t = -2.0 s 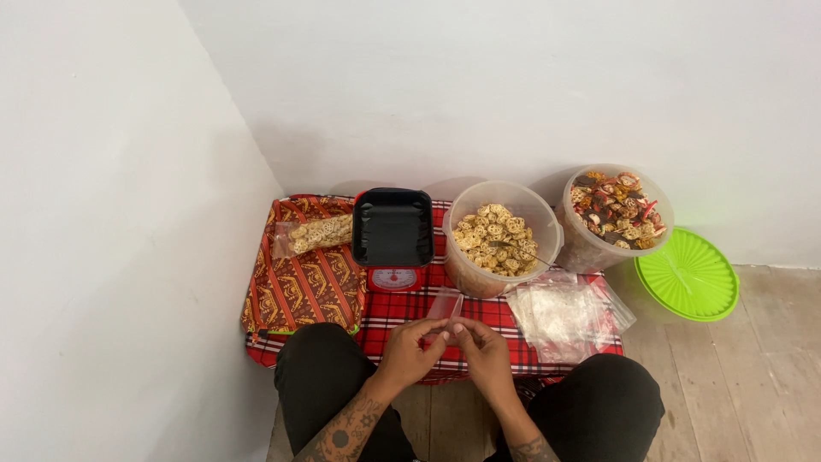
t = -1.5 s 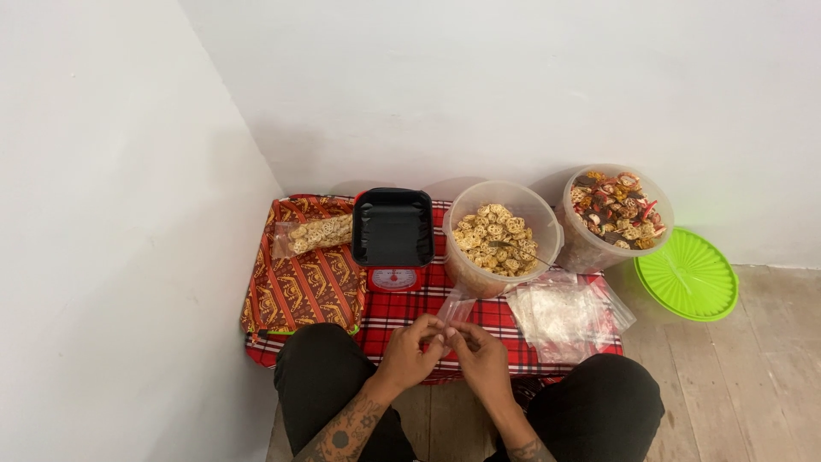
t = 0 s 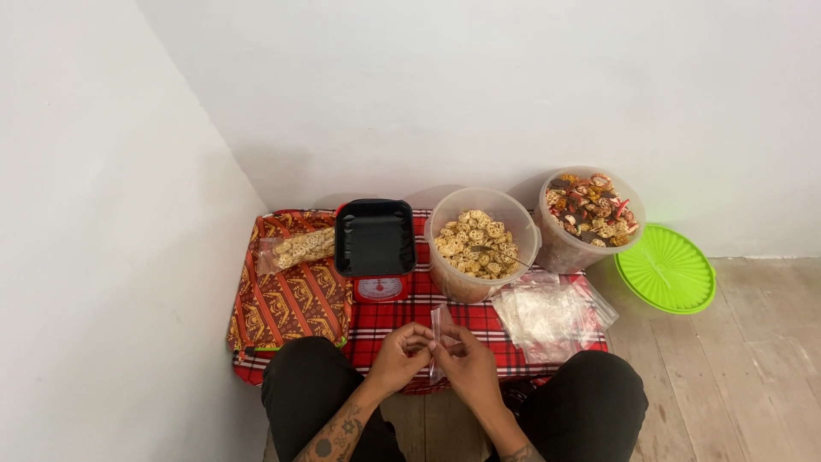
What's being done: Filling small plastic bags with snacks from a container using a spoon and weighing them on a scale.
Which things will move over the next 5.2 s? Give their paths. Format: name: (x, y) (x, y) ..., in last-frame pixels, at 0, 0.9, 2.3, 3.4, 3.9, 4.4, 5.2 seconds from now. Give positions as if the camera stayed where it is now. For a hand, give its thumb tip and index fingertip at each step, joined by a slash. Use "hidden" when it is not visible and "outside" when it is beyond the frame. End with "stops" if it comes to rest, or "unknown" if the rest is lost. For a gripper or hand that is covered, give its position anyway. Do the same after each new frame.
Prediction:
small clear zip bag: (439, 340) (429, 314) (456, 331) (452, 352) (441, 386) (426, 376) (441, 322)
left hand: (433, 351)/(435, 341) (431, 355)/(428, 363) (440, 363)/(435, 380) (441, 377)/(431, 336) (461, 402)/(417, 349) (429, 385)/(376, 314) (400, 288)/(399, 298)
right hand: (433, 350)/(440, 332) (439, 351)/(443, 347) (448, 361)/(456, 360) (485, 341)/(491, 347) (467, 365)/(463, 392) (435, 432)/(418, 333) (458, 331)/(421, 300)

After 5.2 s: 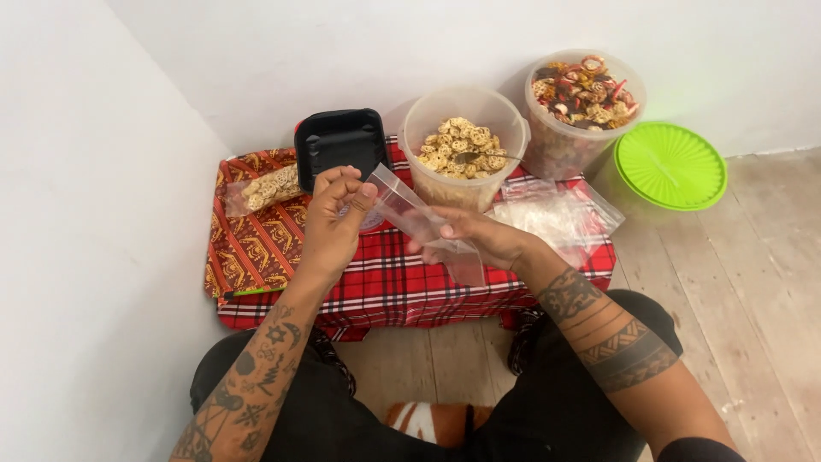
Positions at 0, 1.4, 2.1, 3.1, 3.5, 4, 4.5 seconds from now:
small clear zip bag: (425, 226) (388, 224) (420, 201) (432, 198) (436, 221) (427, 242) (377, 269)
left hand: (373, 188)/(374, 203) (411, 230)/(382, 171) (405, 199)/(411, 209) (409, 209)/(406, 223) (406, 211)/(403, 215) (440, 252)/(417, 209) (392, 284)/(363, 236)
right hand: (443, 230)/(403, 209) (396, 230)/(391, 177) (412, 187)/(418, 167) (432, 184)/(437, 160) (434, 191)/(447, 166) (448, 205)/(414, 203) (494, 187)/(493, 163)

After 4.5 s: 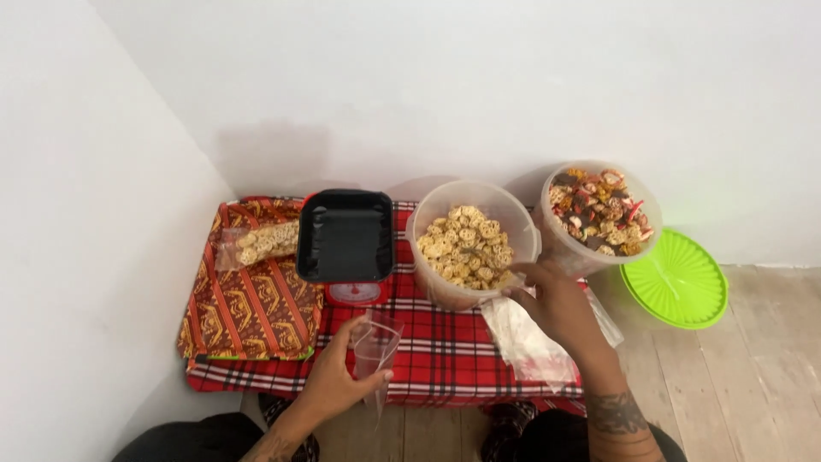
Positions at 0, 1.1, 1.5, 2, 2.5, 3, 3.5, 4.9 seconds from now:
small clear zip bag: (375, 357) (387, 329) (383, 333) (388, 334) (399, 342) (404, 339) (413, 337) (414, 328)
metal spoon: (494, 271) (451, 253) (451, 251) (455, 254) (451, 254) (464, 245) (496, 260) (431, 313)
left hand: (388, 377)/(365, 316) (389, 357)/(379, 293) (402, 338)/(379, 287) (409, 327)/(382, 288) (424, 343)/(391, 297) (429, 344)/(400, 297) (434, 341)/(409, 300) (417, 352)/(412, 296)
right hand: (510, 294)/(512, 267) (467, 256)/(469, 249) (474, 243)/(473, 242) (489, 236)/(482, 244) (470, 245)/(473, 243) (502, 228)/(494, 238) (548, 242)/(530, 241) (459, 310)/(454, 304)

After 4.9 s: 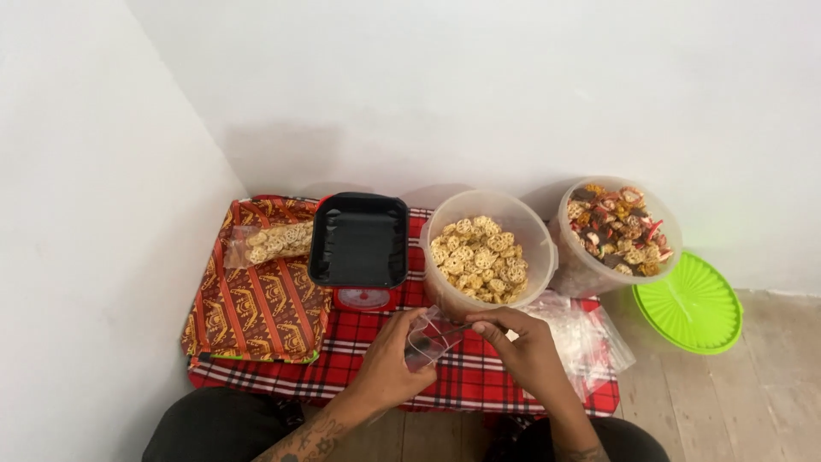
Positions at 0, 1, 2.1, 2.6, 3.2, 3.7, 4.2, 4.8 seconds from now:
small clear zip bag: (426, 344) (411, 346) (418, 373) (427, 412) (437, 403) (458, 372) (430, 363) (415, 351)
metal spoon: (449, 331) (423, 325) (437, 370) (435, 404) (491, 377) (519, 326) (493, 251) (481, 263)
left hand: (428, 369)/(425, 311) (433, 364)/(408, 302) (417, 412)/(396, 334) (446, 455)/(416, 351) (481, 404)/(459, 346) (490, 369)/(470, 323) (466, 358)/(444, 314) (436, 365)/(417, 311)
right hand: (475, 329)/(469, 322) (436, 335)/(436, 331) (452, 381)/(442, 368) (449, 397)/(447, 379) (559, 364)/(552, 349) (610, 314)/(586, 303) (517, 225)/(511, 226) (498, 241)/(495, 247)

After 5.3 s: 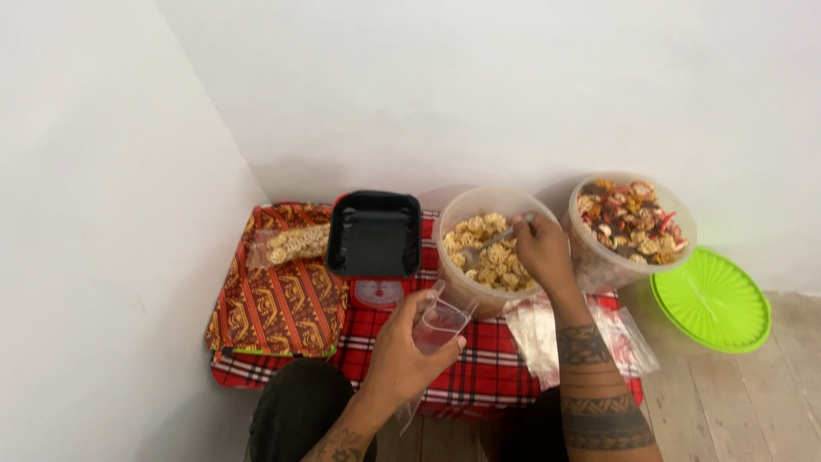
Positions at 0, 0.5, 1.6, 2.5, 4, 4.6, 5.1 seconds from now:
metal spoon: (490, 241) (498, 235) (445, 302) (443, 305) (468, 270) (496, 248) (486, 248)
left hand: (456, 344)/(433, 295) (457, 347)/(423, 292) (448, 332)/(418, 288) (441, 351)/(424, 288) (435, 345)/(415, 286) (441, 336)/(415, 282) (441, 332)/(413, 281)
right hand: (517, 219)/(509, 232) (535, 214)/(523, 219) (465, 277)/(463, 278) (460, 295)/(457, 290) (505, 237)/(502, 239) (520, 233)/(523, 232) (521, 228)/(511, 228)

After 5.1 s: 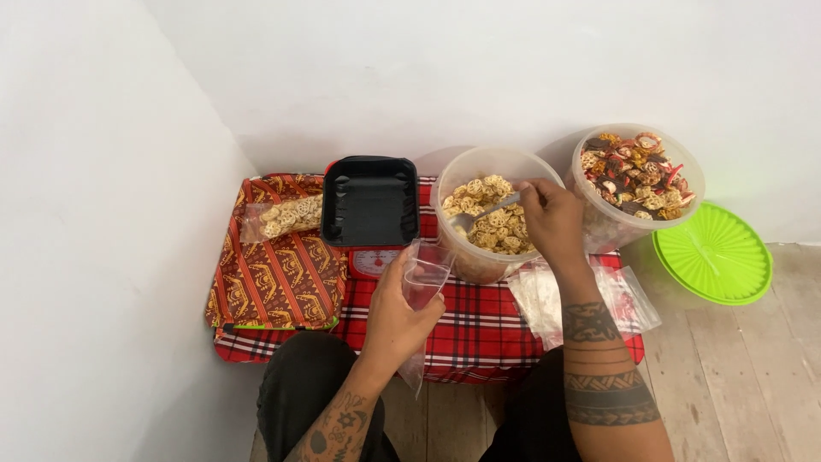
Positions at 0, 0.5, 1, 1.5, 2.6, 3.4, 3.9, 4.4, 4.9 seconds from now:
metal spoon: (488, 210) (504, 205) (496, 225) (443, 266) (443, 273) (449, 263) (519, 187) (505, 206) (501, 209)
pale wheel-shaped snack piece: hidden (458, 216) (450, 251) hidden (402, 378) (408, 361) stops
left hand: (444, 298)/(413, 248) (455, 303)/(419, 250) (458, 304)/(426, 255) (438, 310)/(421, 255) (438, 314)/(420, 257) (438, 314)/(421, 254) (436, 288)/(394, 236) (439, 286)/(398, 239) (444, 288)/(403, 242)
right hand: (523, 188)/(513, 189) (560, 178)/(542, 179) (542, 179)/(525, 183) (455, 252)/(451, 246) (454, 265)/(449, 258) (463, 246)/(461, 249) (584, 177)/(576, 171) (536, 191)/(534, 185) (537, 197)/(534, 193)

